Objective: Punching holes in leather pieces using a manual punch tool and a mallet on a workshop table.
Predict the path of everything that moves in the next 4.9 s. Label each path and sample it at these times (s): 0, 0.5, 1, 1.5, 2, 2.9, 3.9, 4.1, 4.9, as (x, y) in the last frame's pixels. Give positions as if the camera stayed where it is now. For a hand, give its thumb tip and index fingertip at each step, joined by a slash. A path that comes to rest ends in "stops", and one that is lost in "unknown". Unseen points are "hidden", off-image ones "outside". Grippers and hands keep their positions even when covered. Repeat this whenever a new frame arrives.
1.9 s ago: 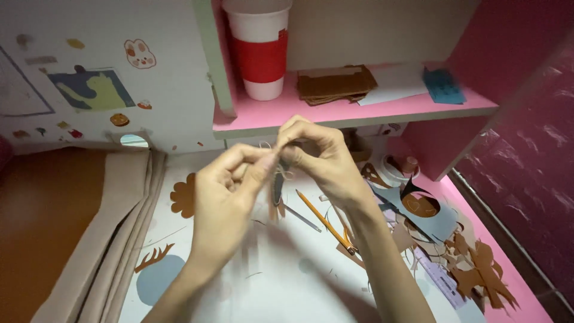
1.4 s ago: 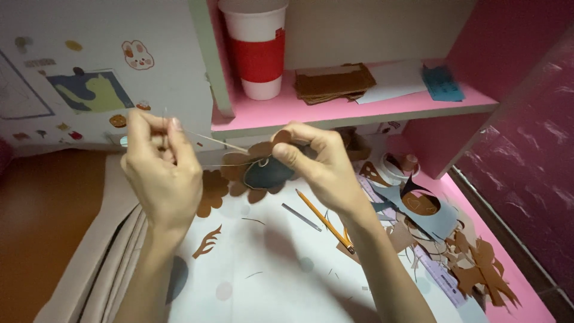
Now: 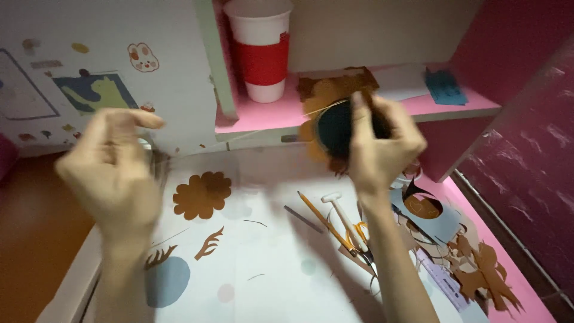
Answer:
brown leather flower with dark stitched center: (343, 127) (387, 121) (294, 293) stops
metal punch tool: (303, 219) (303, 219) (303, 219) (303, 219) (308, 222) (283, 253) (277, 250) (277, 250) (290, 251)
small white mallet: (343, 220) (343, 220) (343, 220) (343, 220) (339, 214) (315, 246) (307, 245) (307, 245) (325, 241)
right hand: (359, 95)/(364, 99) (411, 80)/(410, 98) (299, 270)/(297, 263) (378, 256)/(383, 255) (349, 238)/(363, 246) (331, 274)/(325, 295) (329, 273)/(326, 294) (329, 272)/(324, 295) (348, 263)/(339, 287)

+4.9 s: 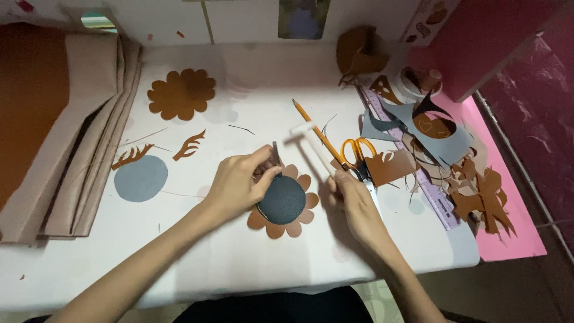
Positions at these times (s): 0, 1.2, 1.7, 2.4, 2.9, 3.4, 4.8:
metal punch tool: (276, 157) (281, 158) (279, 160) (279, 163) (280, 166) (280, 166) (240, 158)
small white mallet: (317, 153) (329, 152) (442, 97) (476, 136) (355, 147) (328, 164) (284, 153)
left hand: (275, 170)/(274, 169) (278, 170)/(274, 170) (278, 172)/(276, 170) (277, 173)/(273, 171) (275, 175)/(274, 172) (276, 176)/(273, 174) (252, 167)/(257, 169)
right hand: (338, 173)/(325, 196) (392, 209)/(389, 198) (440, 178)/(445, 184) (405, 203)/(405, 198) (396, 197)/(395, 190) (380, 213)/(377, 207) (280, 199)/(298, 198)

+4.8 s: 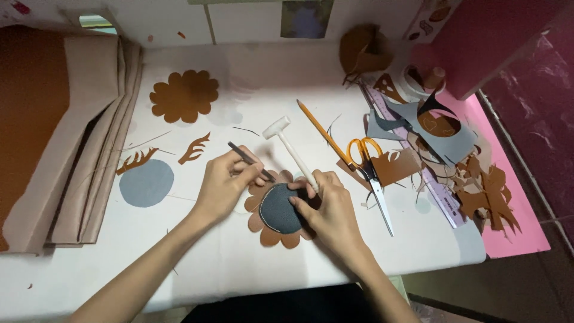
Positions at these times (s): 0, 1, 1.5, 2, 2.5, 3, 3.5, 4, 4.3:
metal punch tool: (249, 161) (263, 168) (276, 173) (283, 174) (282, 174) (281, 170) (282, 176) (273, 169) (265, 164)
small white mallet: (293, 154) (292, 154) (302, 153) (333, 162) (369, 171) (468, 157) (365, 154) (318, 157) (290, 162)
left hand: (261, 169)/(266, 171) (268, 176)/(270, 177) (281, 175)/(278, 179) (282, 180)/(274, 190) (279, 180)/(276, 187) (282, 182)/(277, 183) (278, 181)/(274, 186) (275, 179)/(267, 187) (273, 177)/(271, 177)
right hand: (289, 201)/(308, 199) (292, 199)/(309, 199) (308, 187)/(315, 204) (372, 205)/(375, 208) (398, 222)/(396, 218) (418, 229)/(408, 216) (383, 216)/(383, 204) (311, 203)/(311, 203) (292, 206)/(298, 198)

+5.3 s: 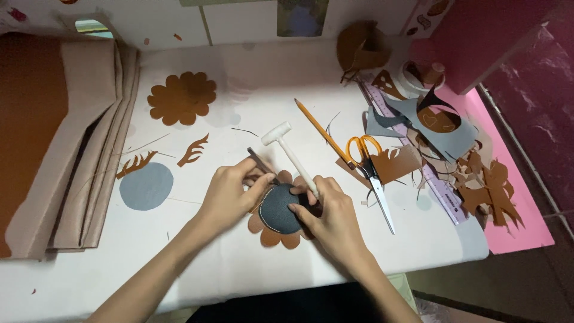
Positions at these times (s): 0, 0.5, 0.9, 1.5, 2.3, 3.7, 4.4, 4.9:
metal punch tool: (262, 164) (277, 170) (283, 171) (280, 172) (282, 175) (255, 165) (258, 165) (272, 168)
small white mallet: (294, 161) (310, 155) (441, 132) (319, 179) (340, 163) (295, 157) stops
left hand: (269, 176)/(271, 170) (277, 181)/(274, 181) (278, 182)/(278, 184) (279, 183)/(279, 182) (279, 182)/(276, 185) (264, 172)/(270, 175) (270, 174)/(269, 180) (277, 179)/(270, 185)
right hand: (292, 205)/(310, 204) (330, 181)/(308, 197) (412, 211)/(406, 211) (370, 215)/(369, 191) (381, 214)/(378, 207) (290, 206)/(305, 207) stops

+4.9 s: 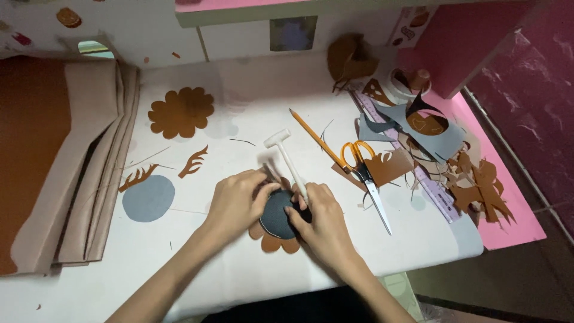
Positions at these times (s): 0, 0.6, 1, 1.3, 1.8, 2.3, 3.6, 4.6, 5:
brown leather flower with dark stitched center: (283, 214) (285, 214) (285, 214) (285, 214) (285, 214) (285, 214) (265, 182) stops
metal punch tool: (270, 174) (281, 173) (282, 175) (283, 176) (283, 177) (282, 176) (244, 151) (228, 147) (232, 148)
small white mallet: (290, 164) (565, 175) (318, 179) (320, 176) (351, 162) (409, 161) (292, 122) (255, 124) (255, 123)
left hand: (275, 184)/(269, 190) (279, 182)/(278, 190) (280, 184)/(278, 190) (281, 185)/(279, 191) (281, 185)/(277, 189) (282, 186)/(277, 187) (250, 158)/(247, 162) (236, 154)/(240, 155) (239, 154)/(243, 153)
right hand: (289, 208)/(303, 209) (483, 194)/(447, 185) (371, 213)/(367, 208) (360, 216)/(362, 202) (408, 214)/(399, 198) (388, 206)/(385, 198) (290, 180)/(300, 166) (264, 172)/(277, 161) (263, 171)/(276, 161)

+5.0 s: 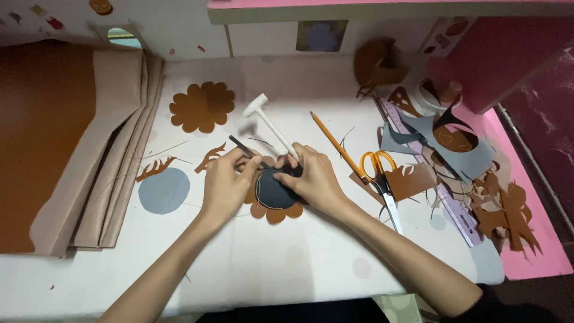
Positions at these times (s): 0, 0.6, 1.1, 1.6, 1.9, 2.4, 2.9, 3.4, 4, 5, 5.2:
metal punch tool: (248, 152) (267, 154) (266, 152) (268, 151) (266, 150) (268, 153) (259, 152) (244, 150) (247, 151) (268, 152) (268, 151)
small white mallet: (274, 128) (292, 107) (304, 136) (303, 153) (302, 148) (297, 163) (269, 129) (269, 129) (269, 129) (343, 64) (300, 149)
left hand: (255, 158)/(259, 157) (269, 163)/(265, 167) (267, 163)/(262, 170) (266, 163)/(260, 170) (266, 163)/(263, 167) (267, 163)/(261, 168) (264, 163)/(259, 167) (254, 158)/(258, 160) (254, 161)/(258, 161) (268, 161)/(265, 167) (267, 162)/(263, 169)
right hand: (277, 177)/(292, 169) (309, 139)/(303, 166) (337, 172)/(346, 176) (340, 178)/(349, 169) (336, 181)/(349, 180) (342, 186)/(344, 169) (275, 177)/(288, 168) (277, 179)/(290, 169) (277, 178)/(290, 169) (384, 118)/(360, 155) (348, 175)/(348, 170)

